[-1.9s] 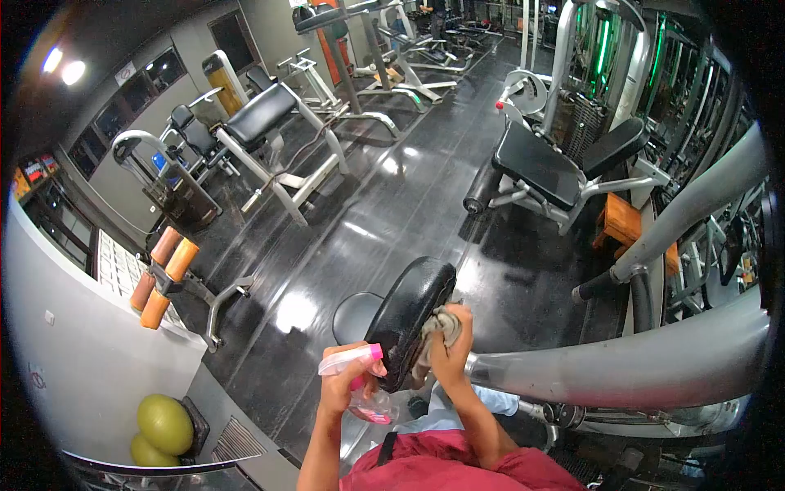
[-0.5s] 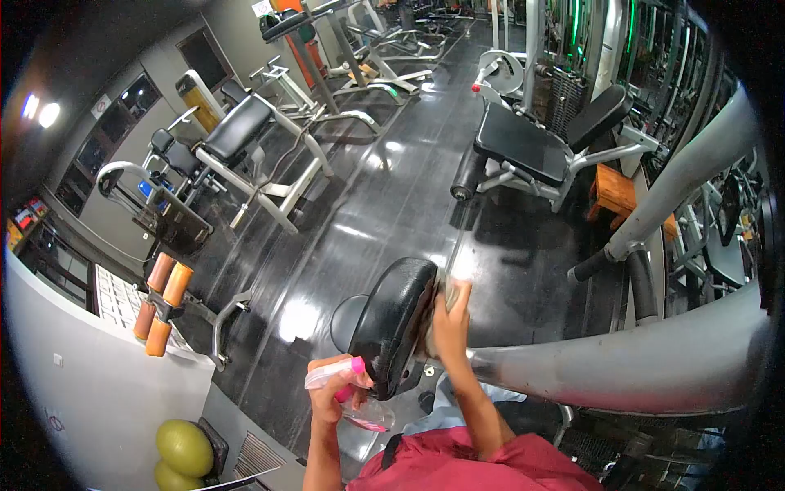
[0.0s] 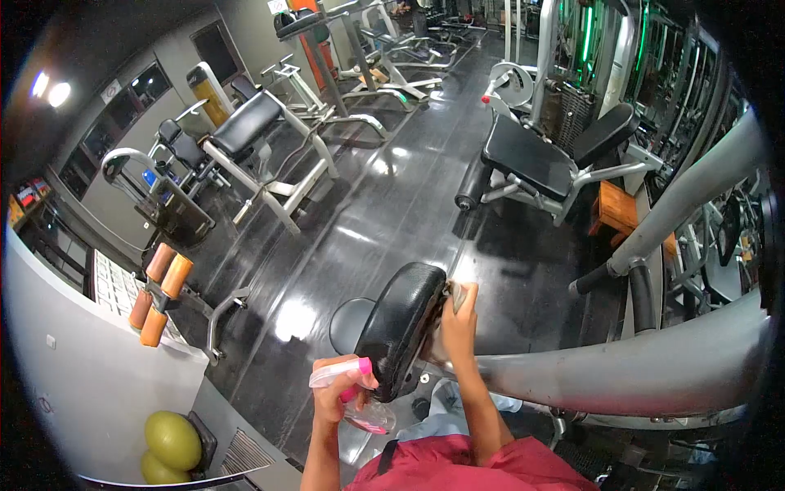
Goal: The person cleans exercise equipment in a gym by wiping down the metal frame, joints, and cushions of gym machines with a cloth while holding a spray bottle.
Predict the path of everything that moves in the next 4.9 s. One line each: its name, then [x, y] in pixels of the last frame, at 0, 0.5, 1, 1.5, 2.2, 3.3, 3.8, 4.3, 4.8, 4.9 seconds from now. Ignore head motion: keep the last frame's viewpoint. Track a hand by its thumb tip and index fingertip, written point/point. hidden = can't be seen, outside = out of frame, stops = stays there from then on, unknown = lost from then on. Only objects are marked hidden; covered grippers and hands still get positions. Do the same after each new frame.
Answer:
clear spray bottle with pink nozzle: [357, 400] [355, 400] [361, 400] [368, 429] [378, 453] [371, 425] stops
beige cleaning cloth: [446, 317] [442, 330] [410, 409] [413, 381] [408, 397] [403, 407] [412, 397] [419, 386] [421, 382] [416, 391]
left hand: [351, 369]/[367, 381] [357, 368]/[369, 379] [362, 366]/[371, 378] [370, 404]/[376, 411] [386, 422]/[388, 429] [369, 408]/[388, 415] [368, 406]/[386, 414] [364, 403]/[384, 414] stops
right hand: [449, 293]/[459, 283] [432, 325]/[443, 309] [404, 406]/[411, 387] [403, 389]/[413, 369] [404, 394]/[416, 379] [411, 393]/[421, 386] [418, 374]/[427, 371] stops

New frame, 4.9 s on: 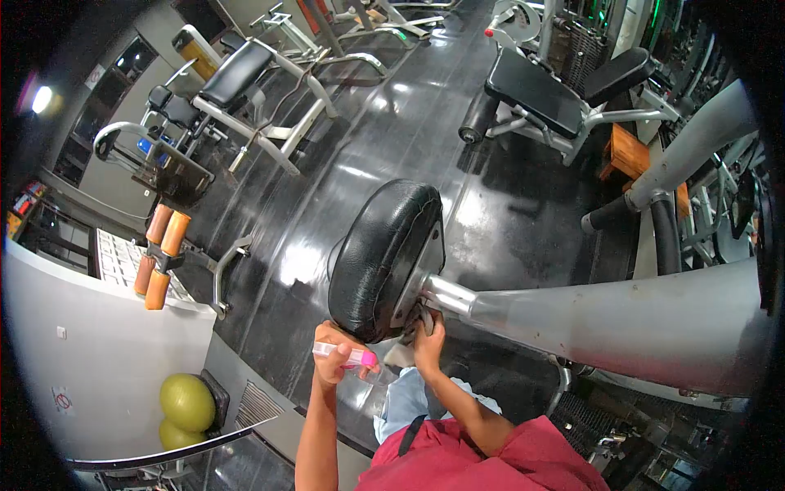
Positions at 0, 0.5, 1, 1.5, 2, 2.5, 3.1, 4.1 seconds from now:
beige cleaning cloth: [415, 331] [416, 321] [411, 325] [430, 281] [436, 248] [420, 279] [428, 258] [443, 247]
right hand: [418, 316]/[425, 308] [411, 316]/[418, 302] [411, 311]/[416, 301] [424, 276]/[432, 260] [429, 246]/[440, 227] [412, 282]/[418, 258] [422, 264]/[434, 241] [445, 244]/[450, 235]

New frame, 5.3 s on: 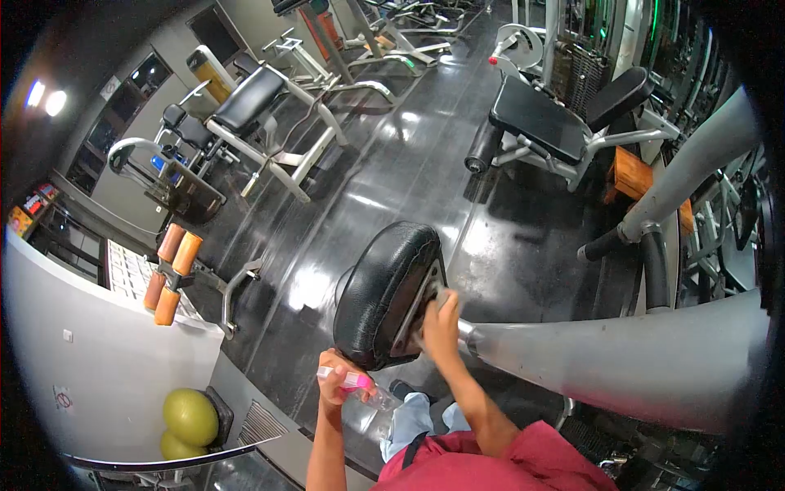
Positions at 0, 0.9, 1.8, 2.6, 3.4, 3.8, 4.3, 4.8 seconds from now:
clear spray bottle with pink nozzle: [358, 388] [357, 383] [336, 271] [344, 264] stops
beige cleaning cloth: [437, 302] [431, 355] [448, 280] [448, 277] [448, 298] [450, 301] [452, 304] [450, 326]
left hand: [338, 368]/[365, 381] [342, 359]/[368, 377] [375, 249]/[362, 251] [378, 245]/[362, 246] [376, 240]/[365, 242] [375, 250]/[363, 249] [373, 242]/[363, 250] [374, 250]/[365, 248]
right hand: [432, 300]/[442, 291] [430, 325]/[434, 312] [447, 285]/[459, 262] [448, 276]/[460, 264] [447, 283]/[450, 291] [446, 291]/[450, 298] [456, 297]/[454, 302] [446, 320]/[447, 323]

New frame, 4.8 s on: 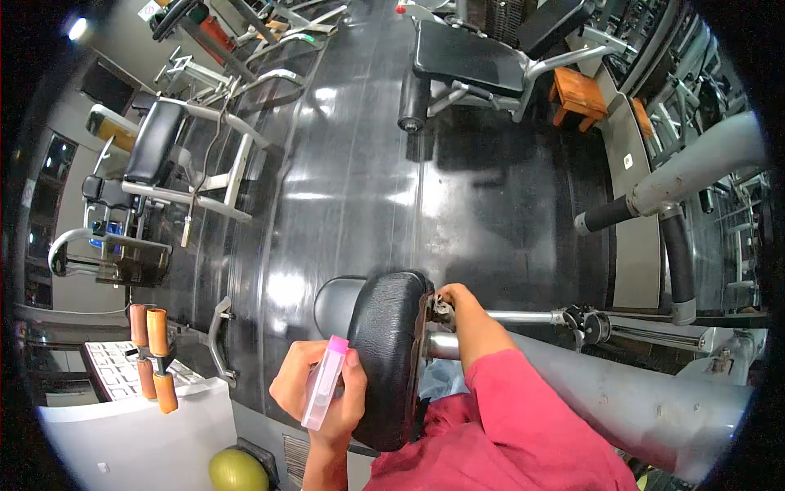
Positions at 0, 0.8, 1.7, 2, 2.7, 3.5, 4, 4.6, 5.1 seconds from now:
clear spray bottle with pink nozzle: [324, 385] [321, 383] [321, 373] [311, 415] [436, 427] [432, 423] [428, 433] [417, 433] [406, 429]
beige cleaning cloth: [442, 309] [439, 296] [446, 353] [444, 362] [479, 389] [434, 342] [432, 328] [440, 311] [437, 326]
left hand: [350, 346]/[339, 349] [343, 342]/[339, 353] [349, 334]/[338, 338] [333, 380]/[319, 378] [447, 406]/[442, 407] [438, 403]/[435, 405] [430, 414]/[434, 421] [423, 415]/[424, 418] [412, 415]/[415, 412]
right hand: [436, 305]/[438, 306] [437, 277]/[438, 278] [442, 347]/[443, 340] [452, 367]/[456, 353] [474, 394]/[469, 370] [442, 348]/[428, 340] [438, 331]/[430, 320] [436, 301]/[439, 295] [446, 318]/[444, 303]

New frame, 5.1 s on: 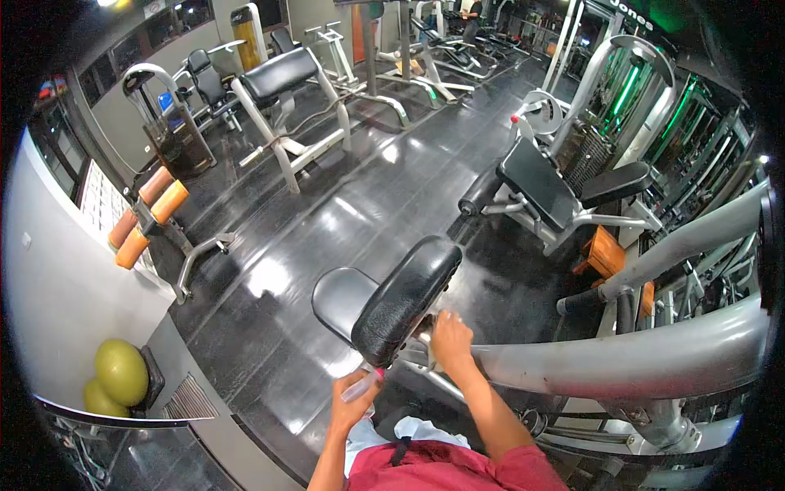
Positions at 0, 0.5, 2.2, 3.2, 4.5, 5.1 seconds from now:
clear spray bottle with pink nozzle: [359, 392] [361, 405] [358, 424] [366, 419] [352, 433] [361, 435]
beige cleaning cloth: [428, 329] [423, 340] [406, 356] [427, 393] [403, 365] [400, 360]
left hand: [375, 380]/[375, 382] [380, 392]/[374, 399] [373, 410]/[369, 417] [382, 403]/[379, 410] [358, 411]/[360, 418] [370, 416]/[371, 421]
right hand: [439, 325]/[443, 315] [436, 345]/[432, 334] [420, 346]/[410, 339] [438, 379]/[423, 375] [395, 368]/[398, 356] [397, 353]/[394, 345]

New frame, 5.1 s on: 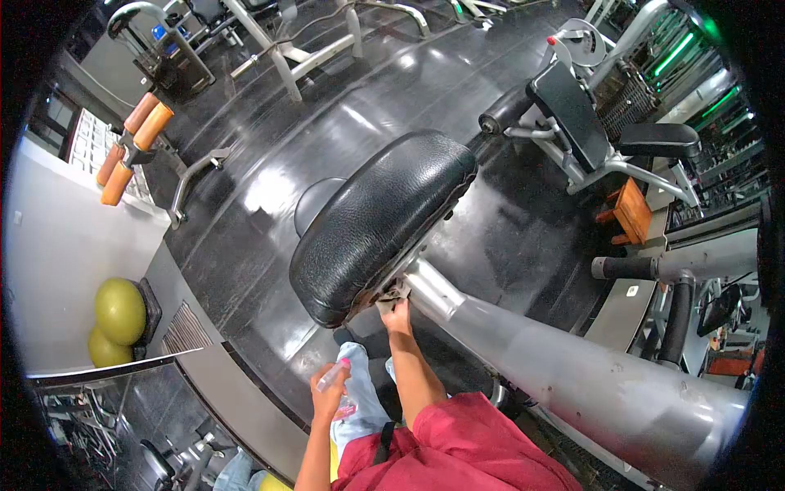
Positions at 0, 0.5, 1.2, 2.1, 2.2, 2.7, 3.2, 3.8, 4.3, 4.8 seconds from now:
beige cleaning cloth: [392, 293] [396, 304] [396, 303] [422, 320] [426, 329] [408, 309] [398, 293] [419, 344] [431, 336] [436, 330]
left hand: [345, 365]/[347, 371] [341, 361]/[344, 367] [339, 361]/[342, 367] [334, 358]/[338, 365] [333, 358]/[336, 365] [343, 362]/[345, 370] [349, 367]/[349, 370] [351, 359]/[350, 364] [358, 357]/[357, 363] [367, 360]/[365, 366]
right hand: [390, 284]/[388, 274] [400, 300]/[394, 293] [413, 297]/[404, 292] [441, 300]/[430, 296] [448, 308]/[432, 303] [416, 301]/[412, 290] [417, 280]/[409, 270] [433, 329]/[421, 318] [467, 319]/[449, 310] [462, 310]/[450, 307]

